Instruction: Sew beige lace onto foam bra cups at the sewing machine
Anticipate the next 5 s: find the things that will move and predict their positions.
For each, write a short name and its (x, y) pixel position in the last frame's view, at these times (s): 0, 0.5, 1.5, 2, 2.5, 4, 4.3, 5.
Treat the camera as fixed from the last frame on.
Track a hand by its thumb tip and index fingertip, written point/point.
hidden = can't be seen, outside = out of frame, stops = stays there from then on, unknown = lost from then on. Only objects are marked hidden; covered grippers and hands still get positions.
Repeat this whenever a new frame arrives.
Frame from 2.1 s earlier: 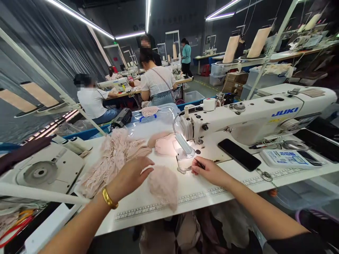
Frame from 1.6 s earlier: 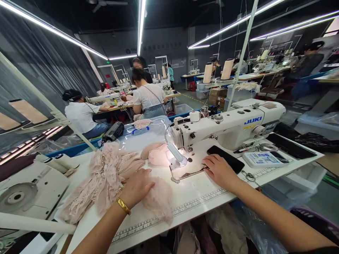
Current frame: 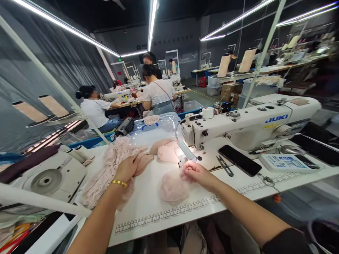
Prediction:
beige lace piece: (175, 186) (176, 186) (175, 171) (183, 170) (189, 169) (188, 163) (187, 163) (176, 152)
beige foam bra cup: (142, 162) (142, 162) (175, 168) (182, 167) (189, 167) (187, 163) (186, 163) (176, 153)
left hand: (141, 157)/(141, 155) (134, 150)/(134, 149) (166, 167)/(160, 171) (178, 173)/(181, 178) (187, 168)/(184, 174) (187, 161)/(188, 166) (186, 161)/(187, 165) (180, 157)/(183, 161)
right hand: (184, 171)/(184, 172) (181, 169)/(184, 171) (188, 170)/(183, 172) (191, 169)/(190, 174) (198, 167)/(195, 171) (197, 163)/(198, 166) (198, 163)/(199, 165) (196, 162)/(198, 167)

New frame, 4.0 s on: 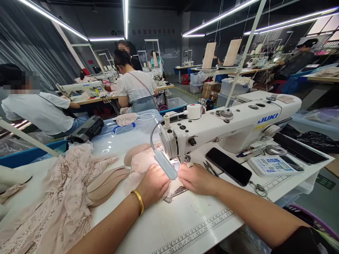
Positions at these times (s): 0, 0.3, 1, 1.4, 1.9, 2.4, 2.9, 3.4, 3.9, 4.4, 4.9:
beige lace piece: (171, 179) (169, 179) (154, 166) (135, 211) (162, 243) (167, 241) (170, 230) (169, 229) (170, 224) (172, 241) (180, 225)
beige foam bra cup: (169, 178) (169, 178) (156, 166) (142, 205) (165, 240) (171, 239) (173, 230) (170, 227) (172, 224) (171, 228) (175, 198)
left hand: (169, 177)/(171, 183) (168, 176)/(170, 181) (160, 172)/(164, 176) outside/(183, 241) (144, 225)/(152, 215) (155, 222)/(160, 208) (165, 228)/(166, 206) (157, 204)/(159, 200) (159, 201)/(159, 195) outside (163, 210)/(163, 218)
right hand: (182, 177)/(183, 181) (183, 176)/(184, 179) (181, 177)/(184, 185) (159, 211)/(158, 186) (175, 242)/(175, 197) (182, 214)/(178, 191) (185, 200)/(184, 181) (178, 230)/(179, 189) (177, 231)/(179, 186) (184, 211)/(174, 188) (187, 176)/(185, 185)

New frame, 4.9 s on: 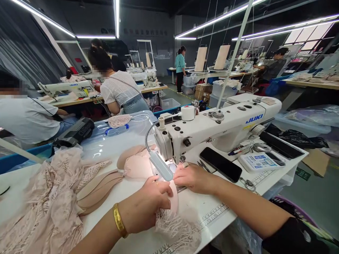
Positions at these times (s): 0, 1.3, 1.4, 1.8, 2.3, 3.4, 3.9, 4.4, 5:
beige lace piece: (177, 226) (176, 205) (175, 205) (175, 204) (175, 195) (174, 184) stops
beige foam bra cup: (171, 199) (170, 189) (170, 189) (170, 190) (170, 188) (169, 182) stops
left hand: (160, 213)/(160, 221) (157, 198)/(158, 203) (156, 197)/(157, 202) (155, 193)/(160, 200) (159, 183)/(166, 188) (165, 185)/(171, 183) (161, 195)/(167, 194) (161, 186)/(169, 187) (158, 184)/(170, 184)
right hand: (183, 177)/(181, 186) (182, 175)/(176, 182) (182, 175)/(176, 182) (181, 189)/(178, 197) (185, 181)/(182, 186) (183, 174)/(174, 172) (188, 172)/(184, 177) (184, 174)/(176, 178) (186, 173)/(171, 168)

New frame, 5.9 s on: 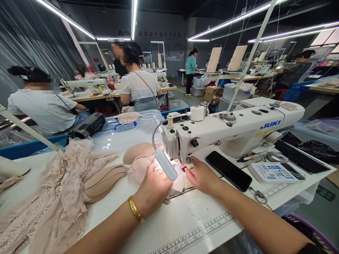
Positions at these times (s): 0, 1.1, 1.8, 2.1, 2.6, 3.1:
beige lace piece: (179, 182) (178, 181) (149, 164) (143, 164) (150, 161) (146, 170)
beige foam bra cup: (174, 181) (175, 180) (152, 165) (148, 164) (152, 163) (149, 170)
left hand: (165, 182)/(169, 187) (165, 186)/(172, 188) (168, 178)/(170, 183) (167, 172)/(167, 179) (158, 180)/(162, 184) (171, 172)/(174, 180)
right hand: (188, 169)/(180, 169) (188, 177)/(185, 182) (186, 177)/(185, 183) (186, 177)/(184, 182) (187, 177)/(187, 181) (187, 177)/(185, 181)

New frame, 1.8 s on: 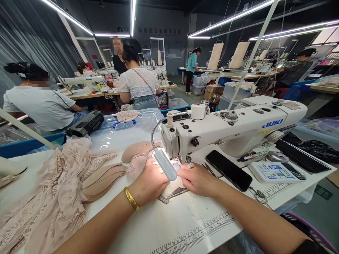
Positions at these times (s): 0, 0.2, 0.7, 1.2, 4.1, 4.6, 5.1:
metal thread snips: (210, 170) (210, 170) (210, 170) (210, 170) (210, 170) (203, 175) (156, 217)
beige lace piece: (148, 164) (142, 163) (149, 160) (145, 170) outside (127, 249) (137, 241)
beige foam bra cup: (151, 164) (147, 163) (151, 162) (148, 170) outside outside outside
left hand: (167, 177)/(170, 182) (166, 171)/(167, 178) (157, 179)/(161, 184) (171, 172)/(174, 180) unknown
right hand: (186, 176)/(184, 183) (185, 177)/(184, 181) (186, 176)/(187, 181) (187, 176)/(184, 180) outside/(122, 241) (211, 181)/(207, 182) (162, 224)/(165, 223)

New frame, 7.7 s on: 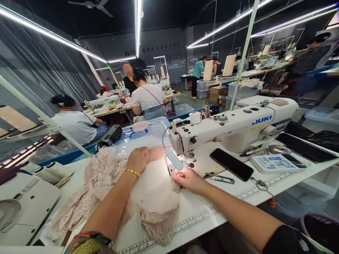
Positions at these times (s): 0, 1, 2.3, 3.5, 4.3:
beige lace piece: (160, 208) (158, 225) (174, 185) (162, 182) (169, 167)
beige foam bra cup: (155, 153) (165, 220) (178, 178) (176, 170) (171, 165)
left hand: (151, 149)/(150, 150) (169, 207)/(164, 203) (177, 179)/(178, 181) (177, 170)/(178, 172) (172, 171)/(177, 172)
right hand: (172, 177)/(176, 180) (175, 193)/(172, 188) (189, 174)/(185, 180) (193, 173)/(186, 176) (193, 173)/(188, 176)

